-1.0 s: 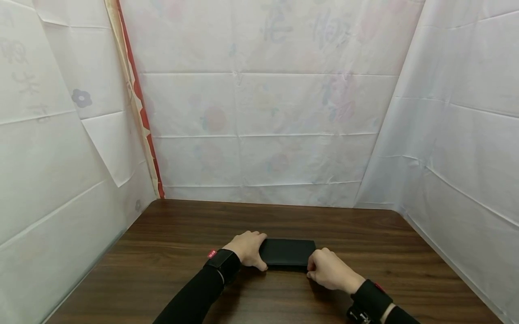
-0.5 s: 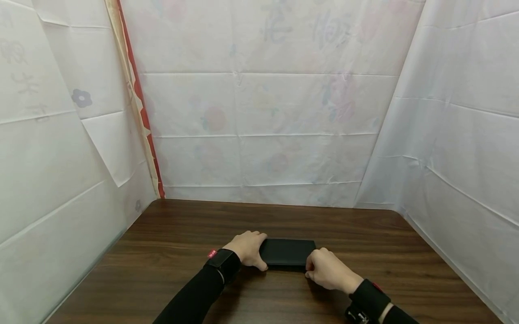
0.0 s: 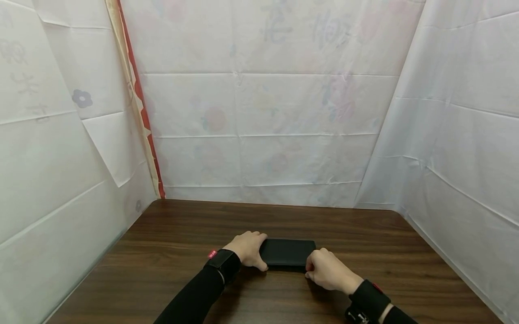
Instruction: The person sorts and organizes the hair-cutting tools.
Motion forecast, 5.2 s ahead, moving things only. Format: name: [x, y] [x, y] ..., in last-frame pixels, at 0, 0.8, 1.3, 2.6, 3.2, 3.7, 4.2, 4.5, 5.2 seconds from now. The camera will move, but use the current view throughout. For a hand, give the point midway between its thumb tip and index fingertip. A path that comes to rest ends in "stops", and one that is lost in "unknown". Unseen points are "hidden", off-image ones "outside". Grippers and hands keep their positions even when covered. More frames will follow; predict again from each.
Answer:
right hand: [299, 278] [292, 278] [291, 279] [284, 278] [277, 279] [281, 282] stops

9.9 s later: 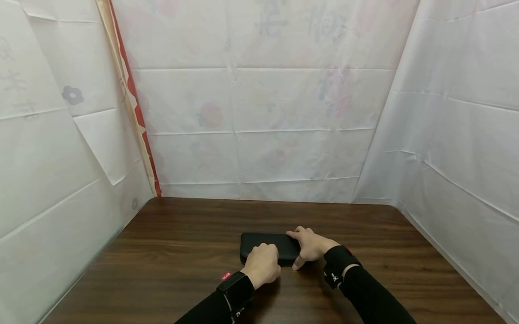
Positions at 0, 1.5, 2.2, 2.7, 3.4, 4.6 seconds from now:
left hand: [269, 269] [266, 269] [264, 268] [263, 268] [260, 268] [254, 268]

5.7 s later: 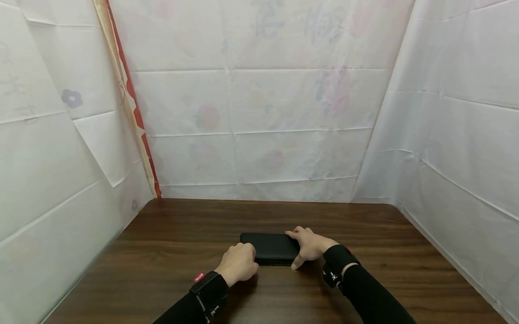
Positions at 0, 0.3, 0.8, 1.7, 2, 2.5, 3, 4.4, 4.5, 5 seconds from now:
left hand: [245, 267] [245, 267] [241, 268] [235, 267] [234, 267] [232, 266] [232, 265] [229, 261] stops

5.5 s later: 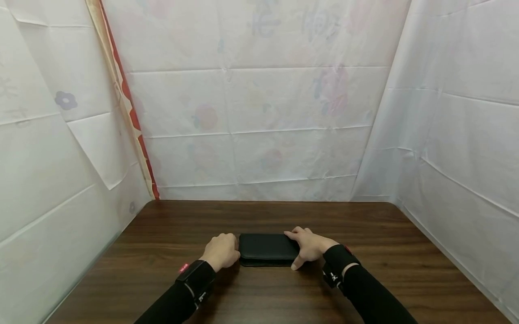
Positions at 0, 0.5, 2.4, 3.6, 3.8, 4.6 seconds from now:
left hand: [227, 257] [227, 255] [229, 244] [227, 240] [228, 240] unknown

